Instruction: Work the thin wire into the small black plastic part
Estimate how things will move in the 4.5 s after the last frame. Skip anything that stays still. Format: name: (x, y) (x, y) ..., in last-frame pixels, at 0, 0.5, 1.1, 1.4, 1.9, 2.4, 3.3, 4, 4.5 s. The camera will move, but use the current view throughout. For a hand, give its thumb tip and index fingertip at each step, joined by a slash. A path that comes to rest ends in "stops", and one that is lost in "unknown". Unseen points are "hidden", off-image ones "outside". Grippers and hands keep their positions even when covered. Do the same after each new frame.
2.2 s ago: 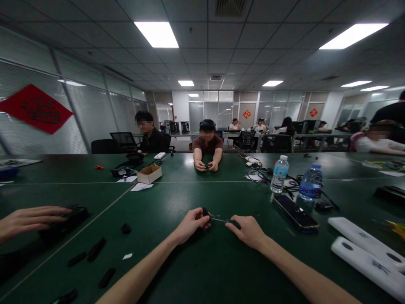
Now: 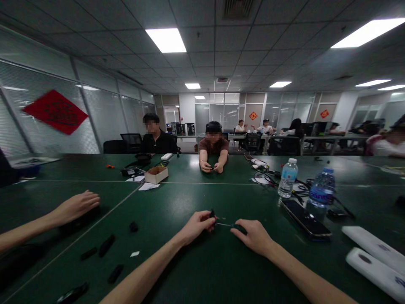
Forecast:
small black plastic part: (213, 216) (211, 219) (216, 227) (215, 223) (211, 219) stops
left hand: (215, 220)/(218, 220) (216, 224)/(216, 222) (220, 235)/(219, 228) (220, 231)/(219, 223) (217, 226)/(218, 220) (216, 223)/(215, 217) (215, 218)/(218, 217) stops

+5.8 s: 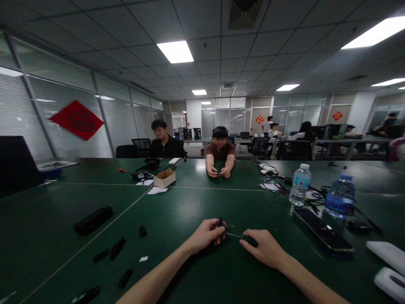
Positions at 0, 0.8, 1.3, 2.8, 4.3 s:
small screwdriver with dark green handle: (242, 237) (242, 237) (243, 237) (241, 214) (240, 235)
left hand: (225, 228)/(228, 225) (225, 227)/(227, 226) (225, 227)/(227, 227) (219, 218)/(222, 221) (222, 221)/(225, 223)
right hand: (244, 242)/(244, 244) (243, 241)/(244, 242) (243, 242)/(245, 243) (242, 208)/(237, 216) (242, 240)/(240, 239)

